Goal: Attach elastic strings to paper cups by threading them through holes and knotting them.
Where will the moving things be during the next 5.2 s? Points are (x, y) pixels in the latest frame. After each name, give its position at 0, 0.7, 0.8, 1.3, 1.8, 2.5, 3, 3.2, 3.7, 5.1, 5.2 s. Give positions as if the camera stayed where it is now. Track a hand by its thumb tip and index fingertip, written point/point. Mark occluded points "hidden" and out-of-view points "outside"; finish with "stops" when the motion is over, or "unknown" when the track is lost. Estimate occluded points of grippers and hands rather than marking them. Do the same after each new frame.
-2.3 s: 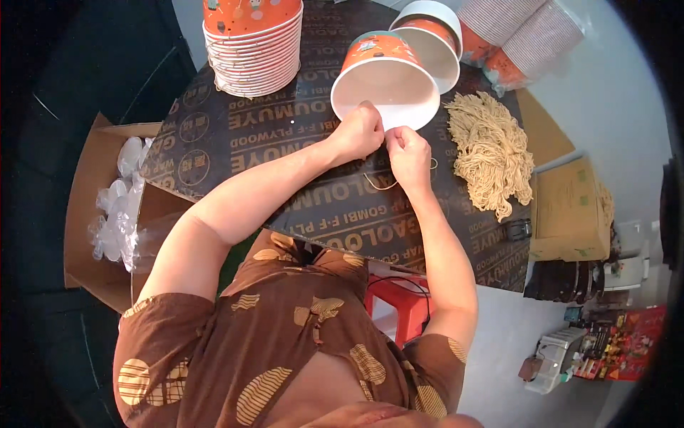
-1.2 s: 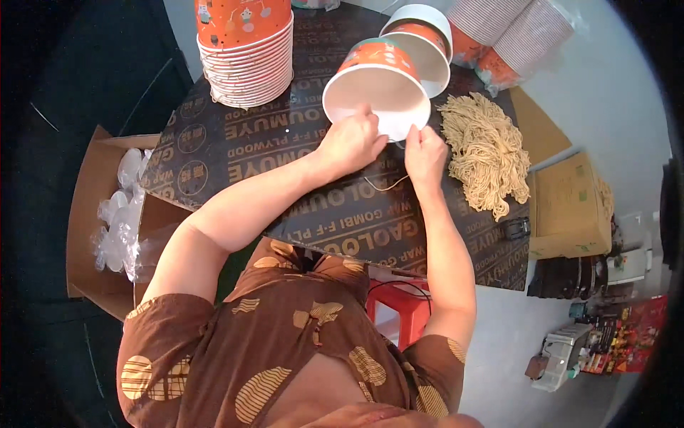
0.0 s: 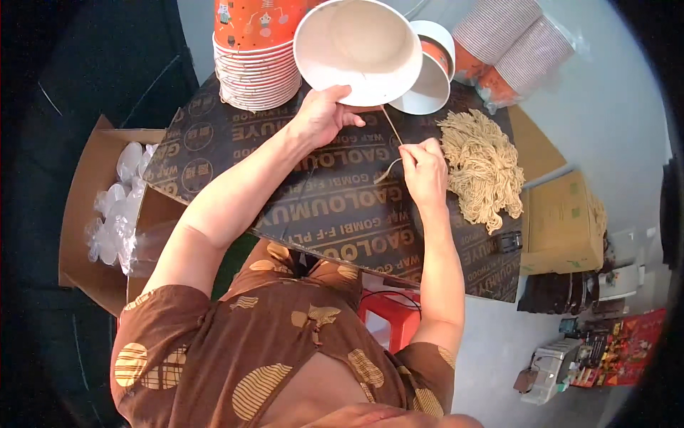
orange printed paper cup: (358, 50) (377, 72) (375, 70) (382, 72) (393, 86) (395, 91) (395, 90) (401, 97) (400, 104) (358, 105) (358, 105)
tan elastic string: (398, 137) (376, 148) (374, 144) (366, 149) (369, 157) (368, 157) (367, 141) (371, 138) (384, 148) (367, 142) (368, 143)
left hand: (349, 86)/(362, 85) (364, 109)/(380, 117) (364, 106)/(380, 116) (366, 109)/(384, 133) (368, 117)/(388, 145) (371, 121)/(390, 149) (378, 125)/(387, 138) (379, 130)/(386, 144) (401, 162)/(402, 169) (380, 149)/(378, 148) (380, 149)/(378, 148)
right hand: (406, 148)/(406, 147) (452, 137)/(452, 125) (446, 137)/(451, 125) (427, 143)/(424, 147) (411, 148)/(410, 153) (414, 147)/(411, 153) (416, 145)/(409, 155) (417, 142)/(410, 158) (417, 145)/(413, 161) (385, 150)/(383, 159) (384, 151)/(383, 159)

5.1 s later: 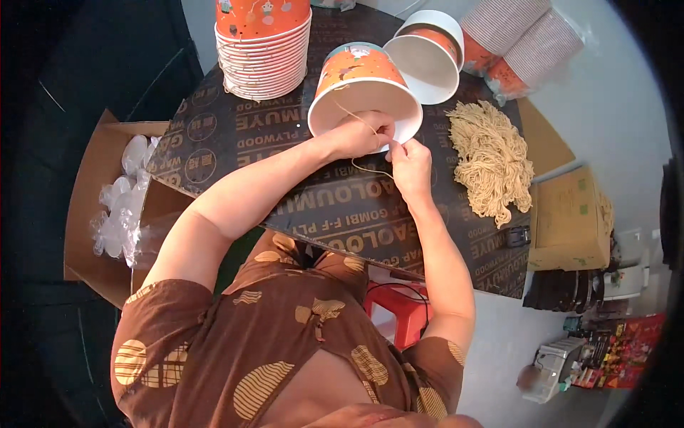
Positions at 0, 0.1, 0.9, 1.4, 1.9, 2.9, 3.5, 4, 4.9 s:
orange printed paper cup: (364, 94) (365, 94) (372, 96) (372, 95) (376, 98) (387, 102) (384, 101) (383, 99) (381, 96)
tan elastic string: (374, 132) (375, 132) (382, 143) (388, 142) (383, 162) (376, 149) (369, 148) stops
left hand: (387, 139)/(385, 138) (387, 139)/(385, 138) (382, 142)/(379, 145) (395, 132)/(394, 133) (400, 136)/(395, 142) (397, 151)/(394, 151) (393, 152)/(392, 152) (396, 146)/(394, 147) (391, 142)/(394, 136)
right hand: (392, 140)/(390, 149) (391, 141)/(390, 150) (398, 145)/(402, 147) (402, 151)/(393, 149) (408, 164)/(407, 168) (418, 139)/(412, 145) (406, 146)/(401, 140) (405, 151)/(400, 156) (400, 142)/(402, 136)

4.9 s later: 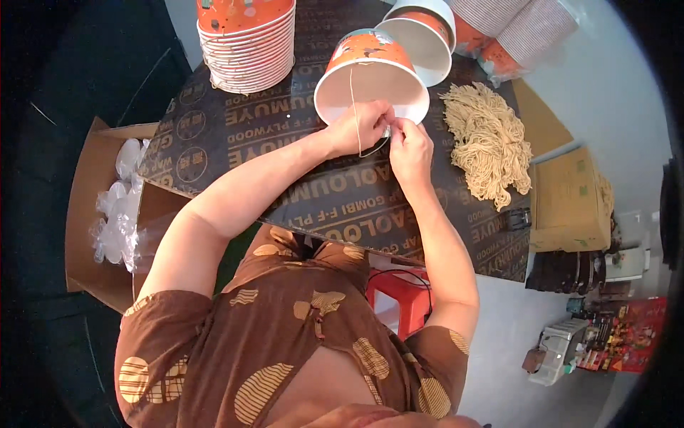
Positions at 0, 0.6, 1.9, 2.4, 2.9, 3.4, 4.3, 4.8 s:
left hand: (385, 127)/(388, 121) (378, 125)/(380, 118) (380, 126)/(380, 117) (381, 125)/(383, 118) (379, 121)/(378, 122) (375, 113)/(371, 112) (386, 120)/(380, 128) (385, 120)/(378, 127)
right hand: (394, 127)/(396, 121) (397, 126)/(392, 116) (391, 128)/(390, 120) (392, 127)/(390, 123) (389, 138)/(392, 137) (395, 144)/(395, 142) (391, 146)/(390, 139) (366, 154)/(370, 138)

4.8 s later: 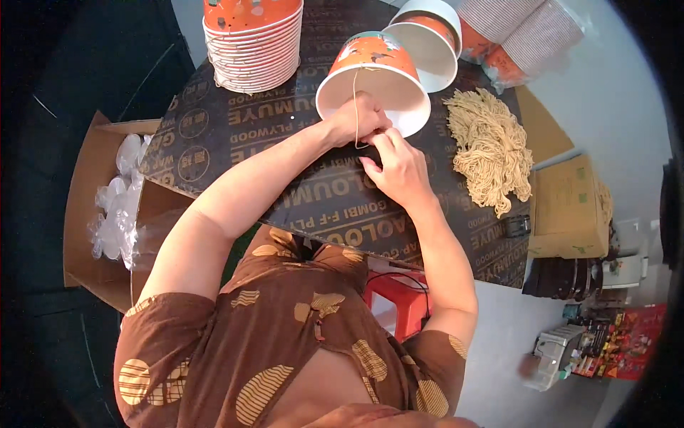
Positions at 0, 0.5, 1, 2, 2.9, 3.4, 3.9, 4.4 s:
tan elastic string: (357, 126) (363, 131) (384, 130) (378, 126) (380, 130) (372, 128) stops
left hand: (388, 125)/(381, 131) (390, 124)/(382, 129) (392, 129)/(383, 132) (387, 136)/(388, 131) stops
right hand: (368, 159)/(373, 142) (368, 163)/(376, 163) (400, 152)/(398, 149) (388, 155)/(389, 152) (398, 145)/(396, 140) (391, 144)/(396, 134) (399, 151)/(405, 154) (388, 146)/(395, 141)

